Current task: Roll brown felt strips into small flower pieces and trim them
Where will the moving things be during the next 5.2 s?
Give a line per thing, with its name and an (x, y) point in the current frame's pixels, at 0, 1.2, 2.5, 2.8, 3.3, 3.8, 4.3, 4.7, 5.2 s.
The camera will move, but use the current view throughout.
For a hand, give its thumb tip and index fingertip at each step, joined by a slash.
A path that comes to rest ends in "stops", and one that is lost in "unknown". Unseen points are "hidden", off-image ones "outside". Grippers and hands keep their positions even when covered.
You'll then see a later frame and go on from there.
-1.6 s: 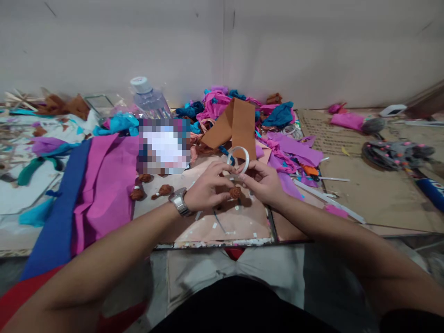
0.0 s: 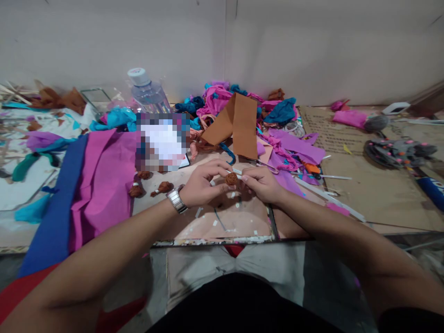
white tape roll: (237, 173) (238, 173) (228, 156) (230, 157) (230, 157) (231, 159) (231, 159) stops
right hand: (240, 177)/(245, 191) (238, 180)/(250, 191) (248, 173)/(241, 163) (249, 173)/(243, 162) (249, 172)/(243, 166) (250, 171)/(245, 163) (249, 172)/(243, 167) (248, 173)/(246, 170) (242, 172)/(239, 162)

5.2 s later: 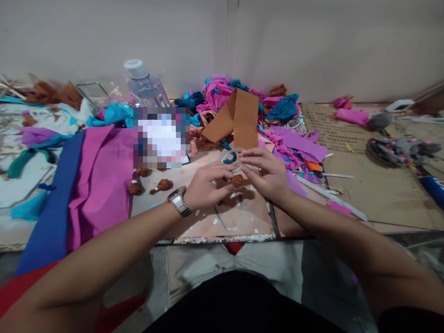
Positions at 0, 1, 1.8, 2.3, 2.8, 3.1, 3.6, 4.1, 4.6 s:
white tape roll: (232, 160) (232, 165) (234, 168) (233, 161) (228, 152) stops
rolled brown felt flower: (237, 181) (238, 181) (239, 183) (237, 177) (232, 171) (228, 167) (231, 171) stops
small metal thread snips: hidden hidden hidden hidden (261, 160) (261, 155) (246, 159) (243, 158) (238, 168)
left hand: (238, 184)/(237, 183) (235, 184)/(234, 184) (234, 187)/(233, 188) (233, 182)/(234, 182) (233, 178)/(233, 175) stops
right hand: (243, 169)/(241, 160) (241, 171)/(236, 159) (241, 173)/(237, 172) (255, 156)/(253, 154) (261, 165)/(260, 165) (263, 156)/(263, 161) (250, 167)/(240, 154) (251, 167)/(240, 152) (252, 175)/(238, 161)

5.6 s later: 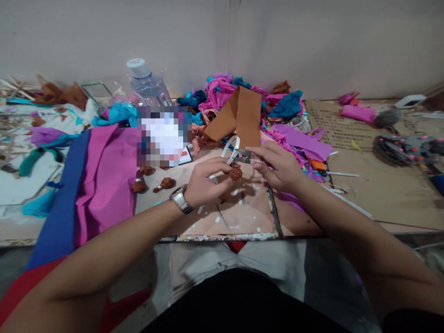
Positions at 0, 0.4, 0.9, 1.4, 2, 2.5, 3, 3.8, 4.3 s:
right hand: (253, 168)/(244, 150) (253, 170)/(244, 157) (252, 169)/(243, 160) (251, 168)/(243, 161) (251, 169)/(243, 163) (250, 172)/(242, 162) (250, 169)/(242, 164) (250, 169)/(244, 166) (250, 168)/(244, 169)

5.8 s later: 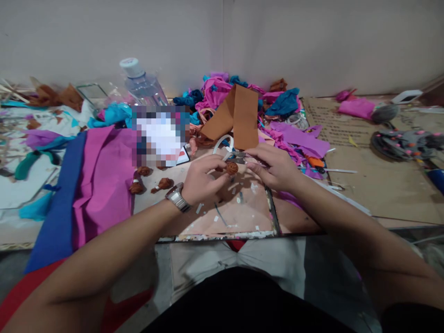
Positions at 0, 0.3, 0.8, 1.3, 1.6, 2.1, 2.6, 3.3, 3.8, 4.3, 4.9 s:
white tape roll: (223, 148) (228, 150) (230, 153) (231, 155) (230, 154) (228, 151) (240, 169) (241, 171) (243, 169) (242, 157) (244, 154)
rolled brown felt flower: (232, 168) (230, 168) (230, 168) (231, 168) (232, 169) (228, 166) (239, 185) (239, 185) (238, 186) (231, 171) (235, 167)
small metal thread snips: (238, 157) (243, 156) (242, 155) (248, 154) (248, 149) (250, 146) (268, 152) (272, 153) (276, 144) (275, 141) (263, 157)
left hand: (229, 173)/(229, 175) (231, 174)/(230, 175) (235, 176)/(229, 175) (237, 178)/(230, 177) (237, 179)/(230, 178) (234, 175)/(227, 175) (239, 190)/(235, 189) (241, 191)/(235, 192) (240, 195)/(236, 192) (238, 182)/(233, 179) (240, 177)/(235, 178)
right hand: (247, 167)/(242, 156) (248, 166)/(243, 155) (250, 161)/(245, 151) (250, 158)/(248, 153) (250, 156)/(248, 153) (249, 153)/(255, 160) (247, 159)/(246, 158) (246, 162)/(246, 162) (250, 161)/(249, 142) (250, 155)/(252, 135) (242, 171)/(243, 142)

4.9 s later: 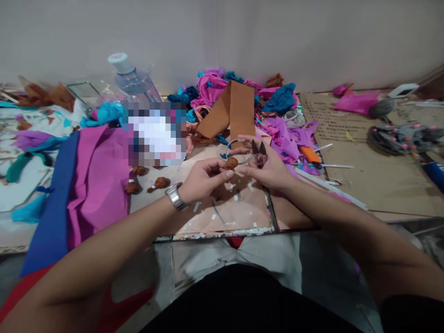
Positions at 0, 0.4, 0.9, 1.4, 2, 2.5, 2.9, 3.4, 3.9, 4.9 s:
rolled brown felt flower: (231, 164) (236, 166) (239, 164) (238, 163) (240, 166) (239, 165) (231, 151) (227, 147) (239, 161) (223, 145)
left hand: (236, 174)/(231, 175) (239, 177)/(233, 179) (237, 173)/(237, 181) (233, 174)/(233, 174) (234, 175)/(235, 177) (232, 173)/(234, 174) (229, 164)/(230, 166) (228, 162)/(231, 165) (237, 173)/(237, 178) (227, 159)/(225, 161)
right hand: (237, 168)/(239, 138) (236, 175)/(235, 143) (239, 170)/(238, 139) (236, 172)/(238, 141) (237, 175)/(236, 141) (234, 175)/(235, 142) (241, 159)/(243, 138) (240, 161)/(237, 151) (235, 175)/(233, 146) (234, 166)/(229, 155)

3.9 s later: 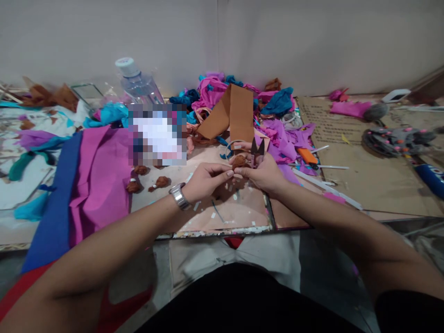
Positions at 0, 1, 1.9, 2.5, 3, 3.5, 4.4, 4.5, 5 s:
rolled brown felt flower: (239, 161) (223, 146) (221, 144) (221, 145) (220, 144) (219, 146) (223, 146) (224, 145) (218, 142)
small metal thread snips: (257, 153) (254, 156) (251, 159) (249, 161) (250, 161) (245, 164) (238, 170) (238, 169) (240, 159)
left hand: (237, 173)/(237, 177) (227, 159)/(225, 161) (226, 159)/(225, 163) (228, 159)/(227, 166) (227, 159)/(225, 167) (229, 159)/(226, 168) (225, 158)/(224, 166) (225, 159)/(224, 166) (220, 155)/(224, 161)
right hand: (234, 174)/(233, 147) (234, 165)/(228, 156) (231, 171)/(225, 156) stops

